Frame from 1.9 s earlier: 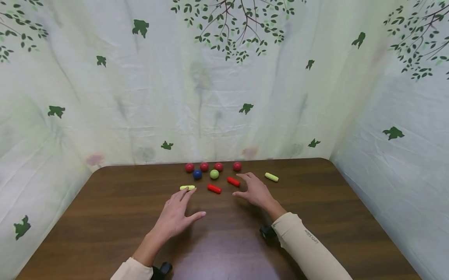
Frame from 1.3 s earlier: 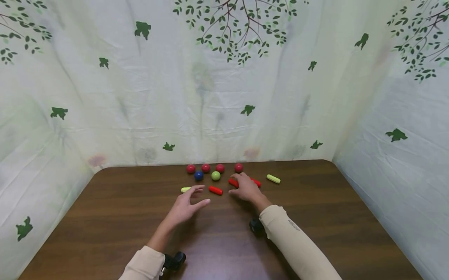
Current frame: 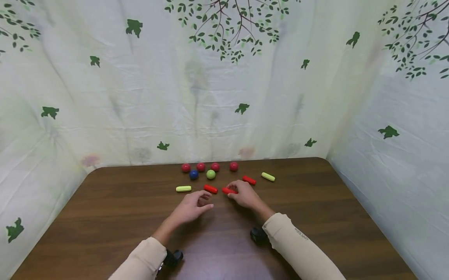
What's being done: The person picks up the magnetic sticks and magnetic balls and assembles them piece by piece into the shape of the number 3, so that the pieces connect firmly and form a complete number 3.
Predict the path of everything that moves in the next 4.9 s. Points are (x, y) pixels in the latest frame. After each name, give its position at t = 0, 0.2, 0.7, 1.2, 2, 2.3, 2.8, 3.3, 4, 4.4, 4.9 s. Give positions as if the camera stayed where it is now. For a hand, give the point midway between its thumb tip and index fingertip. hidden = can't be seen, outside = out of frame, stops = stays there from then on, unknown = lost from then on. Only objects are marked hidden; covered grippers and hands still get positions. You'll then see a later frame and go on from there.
red magnetic stick: (229, 191) (229, 197) (224, 208) (220, 217) (219, 232) stops
left hand: (206, 201) (208, 203) (214, 210) (211, 219) (209, 234) stops
right hand: (221, 192) (221, 198) (218, 209) (214, 219) (216, 233) (216, 233) (216, 234) (216, 232) (228, 177) (225, 165) (224, 165)

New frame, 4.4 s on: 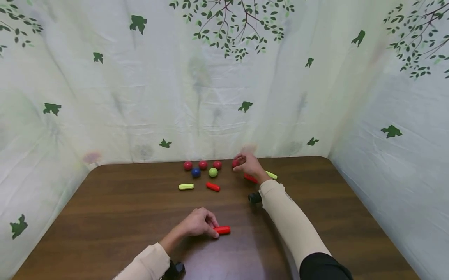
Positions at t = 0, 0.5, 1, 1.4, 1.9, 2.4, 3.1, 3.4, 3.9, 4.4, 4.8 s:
red magnetic ball: (236, 164) (235, 164) (235, 163) (238, 162) (245, 169) (248, 192) (240, 219) (240, 222) (238, 227) stops
right hand: (228, 163) (226, 163) (227, 165) (230, 164) (236, 170) (238, 192) (231, 218) (230, 222) (229, 227) stops

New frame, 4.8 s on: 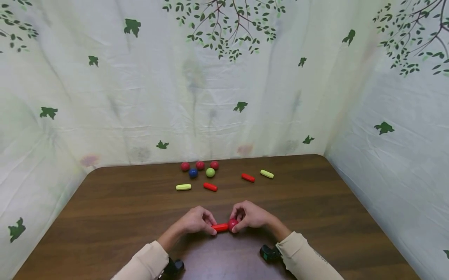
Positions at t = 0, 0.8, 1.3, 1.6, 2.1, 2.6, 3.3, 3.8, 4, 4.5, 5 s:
red magnetic ball: (185, 166) (185, 166) (185, 166) (185, 166) (185, 166) (185, 166) (186, 167) (179, 170) (176, 170) (169, 172) (172, 194)
left hand: (210, 230) (210, 229) (209, 229) (208, 228) (190, 204) (172, 165) (179, 166) (176, 172) (173, 171) (166, 173) (168, 194)

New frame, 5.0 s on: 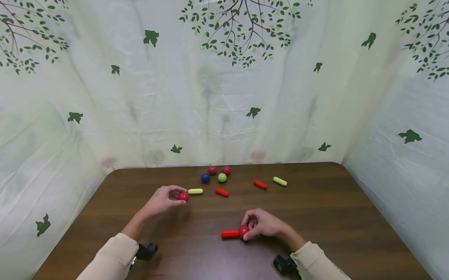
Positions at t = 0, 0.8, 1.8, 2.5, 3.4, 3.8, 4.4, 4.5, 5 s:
red magnetic ball: (184, 198) (199, 228) (211, 235) (214, 235) hidden hidden hidden hidden hidden
left hand: (180, 197) (195, 229) (207, 236) (211, 236) (226, 233) stops

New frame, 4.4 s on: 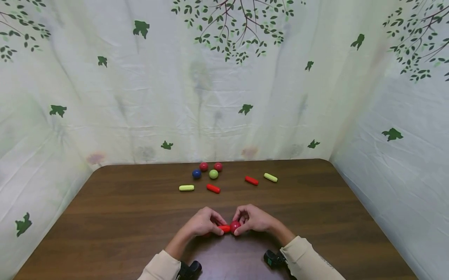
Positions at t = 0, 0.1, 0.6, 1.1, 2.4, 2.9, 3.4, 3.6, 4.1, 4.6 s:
red magnetic stick: (251, 180) (251, 180) (251, 180) (251, 180) (249, 182) (248, 183) (249, 184) (250, 188) (243, 199) (237, 207)
right hand: (228, 228) (228, 228) (228, 225) (241, 191) (238, 182) (239, 184) (239, 183) (239, 184) (234, 193) (227, 202)

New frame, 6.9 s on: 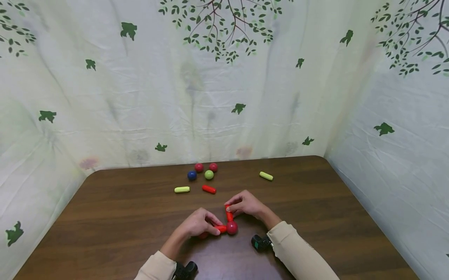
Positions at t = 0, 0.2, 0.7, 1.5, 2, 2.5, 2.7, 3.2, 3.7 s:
red magnetic ball: (213, 167) (213, 167) (213, 167) (213, 167) (213, 167) (213, 167) (213, 167) (217, 169) (225, 175)
right hand: (220, 208) (220, 208) (221, 208) (222, 204) (221, 181) (210, 168) (208, 169) (210, 171) (217, 176)

